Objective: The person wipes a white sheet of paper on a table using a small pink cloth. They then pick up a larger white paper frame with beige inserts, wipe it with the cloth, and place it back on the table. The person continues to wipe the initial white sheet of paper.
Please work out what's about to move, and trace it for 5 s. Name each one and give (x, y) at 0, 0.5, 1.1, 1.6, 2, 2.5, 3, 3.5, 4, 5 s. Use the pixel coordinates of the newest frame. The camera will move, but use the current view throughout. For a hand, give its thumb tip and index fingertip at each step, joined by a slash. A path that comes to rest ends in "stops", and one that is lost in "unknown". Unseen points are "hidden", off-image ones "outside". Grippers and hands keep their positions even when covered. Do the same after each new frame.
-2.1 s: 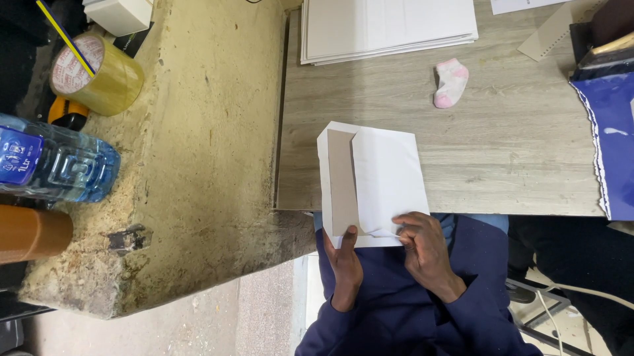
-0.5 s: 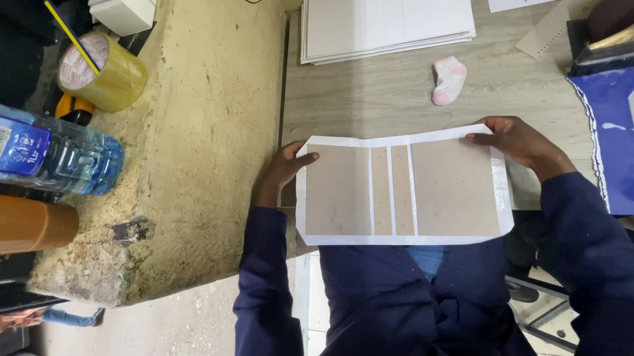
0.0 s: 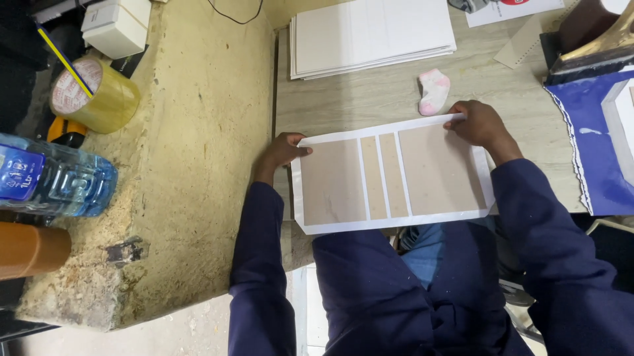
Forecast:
left hand: (308, 153)/(308, 145) (313, 150)/(314, 140) (362, 141)/(359, 133) (366, 139)/(364, 132) (363, 141)/(364, 141) (360, 155)/(365, 145) (359, 154)/(364, 146) (357, 154)/(360, 137) (354, 152)/(361, 145) (344, 151)/(344, 143)
right hand: (448, 126)/(447, 120) (393, 139)/(398, 124) (381, 150)/(390, 128) (394, 152)/(398, 125) (401, 148)/(405, 133) (397, 149)/(402, 140) (384, 151)/(388, 138) (378, 152)/(377, 131) (377, 153)/(375, 146) (408, 146)/(427, 119)

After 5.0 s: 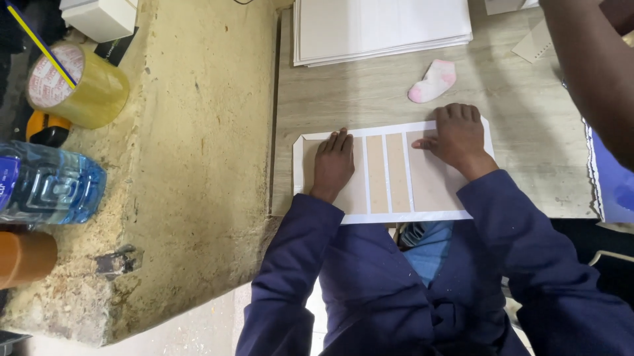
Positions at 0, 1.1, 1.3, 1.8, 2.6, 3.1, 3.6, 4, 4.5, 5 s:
white paper cover with beige cardboard inserts: (389, 174) (388, 177) (388, 176) (389, 177) (385, 178) (392, 179) (394, 207) (394, 217) (429, 206) (469, 167)
small pink and white sock cloth: (435, 81) (412, 123) (454, 111) (367, 131) (329, 117) (316, 131) (363, 81) stops
left hand: (350, 149)/(351, 140) (344, 150)/(343, 140) (343, 149)/(342, 141) (341, 151)/(335, 138) (351, 154)/(348, 153) (359, 165)/(354, 168) (338, 229)/(323, 224) (338, 200)/(311, 188) (376, 236)/(348, 198) (371, 227)/(369, 226)
right hand: (418, 145)/(439, 117) (408, 144)/(417, 139) (441, 123)/(455, 128) (364, 147)/(364, 143) (321, 138)/(325, 136) (314, 146)/(314, 141) (396, 146)/(398, 151) (342, 195)/(311, 146) (396, 151)/(389, 144) (531, 62)/(539, 55)

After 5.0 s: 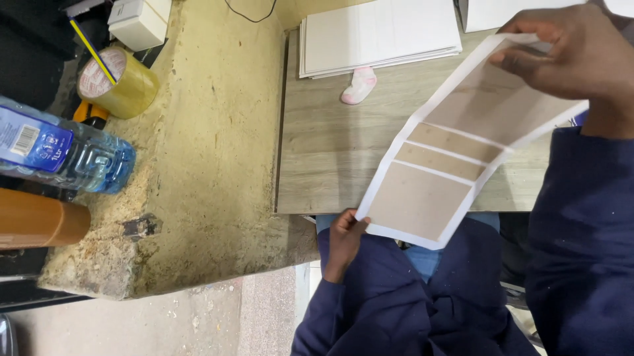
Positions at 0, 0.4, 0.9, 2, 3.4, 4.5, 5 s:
white paper cover with beige cardboard inserts: (451, 153) (390, 160) (380, 157) stops
left hand: (366, 216)/(365, 216) (306, 144)/(305, 146) (305, 136)/(308, 132) (360, 128)/(360, 129) (367, 143)/(372, 132) (355, 140)/(349, 129) (340, 142)/(341, 131)
right hand: (494, 54)/(502, 49) (464, 107)/(460, 102) (412, 124)/(413, 110) (381, 134)/(393, 124) (380, 136)/(397, 122) (395, 133)/(409, 118) (399, 127)/(415, 116)

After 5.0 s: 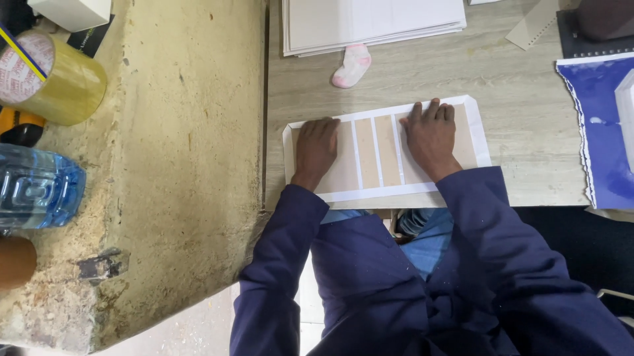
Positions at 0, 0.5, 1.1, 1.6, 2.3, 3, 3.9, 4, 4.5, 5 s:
white paper cover with beige cardboard inserts: (379, 151) (379, 153) (377, 152) (380, 158) (379, 160) (379, 161) (378, 162) (378, 162) (372, 199) (375, 199)
small pink and white sock cloth: (353, 66) (353, 66) (381, 89) (422, 96) (371, 113) (328, 100) (470, 76) (482, 59) stops
left hand: (336, 133)/(336, 121) (327, 132)/(322, 130) (317, 131)/(319, 134) (317, 131)/(321, 136) (320, 133)/(324, 121) (321, 135)/(322, 134) (341, 169)/(330, 185) (365, 202)/(354, 226) (295, 208)/(294, 200) (308, 140)/(305, 133)
right hand: (401, 117)/(419, 104) (402, 122)/(410, 111) (372, 111)/(371, 103) (417, 119)/(417, 115) (368, 128)/(368, 121) (312, 116)/(311, 117) (453, 87)/(452, 83) (436, 86)/(448, 59) (382, 172)/(388, 147) (417, 165)/(421, 133)

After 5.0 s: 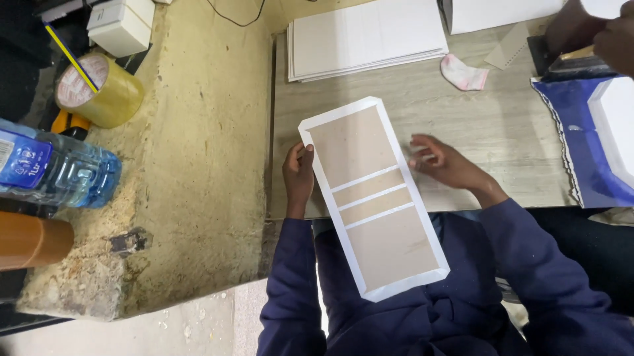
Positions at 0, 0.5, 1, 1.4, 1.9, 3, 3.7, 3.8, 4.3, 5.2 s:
left hand: (309, 146)/(306, 141) (296, 141)/(310, 148) (306, 138)/(307, 132) (309, 138)/(310, 132) (312, 141)/(313, 132) (321, 137)/(327, 132) (324, 137)/(326, 135) (324, 139)/(327, 136) (335, 150)/(337, 135) (338, 145)/(335, 128)
right hand: (408, 164)/(410, 137) (389, 106)/(383, 101) (396, 110)/(397, 104) (406, 114)/(401, 117) (406, 111)/(407, 120) (409, 115)/(402, 119) (335, 153)/(341, 127) (338, 153)/(342, 129) (348, 148)/(343, 144) (353, 144)/(365, 126)

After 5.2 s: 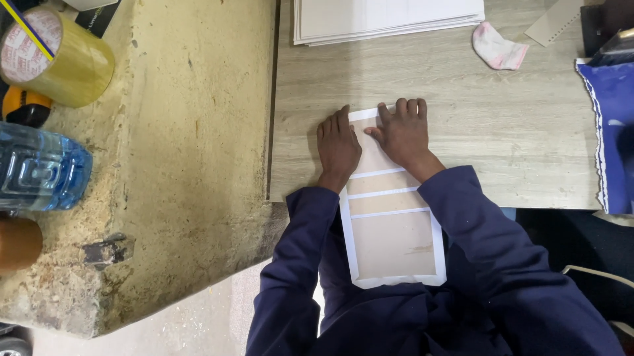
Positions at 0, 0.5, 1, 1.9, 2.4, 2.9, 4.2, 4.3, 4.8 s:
white paper cover with beige cardboard inserts: (389, 192) (390, 192) (388, 194) (387, 192) (389, 192) (398, 222) (387, 194) stops
small pink and white sock cloth: (497, 48) (484, 35) (368, 106) (391, 100) (458, 99) stops
left hand: (349, 128)/(347, 108) (360, 130)/(365, 115) (361, 129)/(364, 120) (363, 132)/(360, 133) (328, 124)/(322, 119) (313, 128)/(314, 124) (320, 120)/(324, 115) stops
right hand: (367, 129)/(381, 108) (474, 56)/(470, 54) (375, 113)/(376, 109) (401, 109)/(399, 103) (360, 253)/(353, 255) (418, 198)/(406, 205) (409, 92)/(410, 84) (409, 92)/(410, 86) (418, 89)/(415, 94)

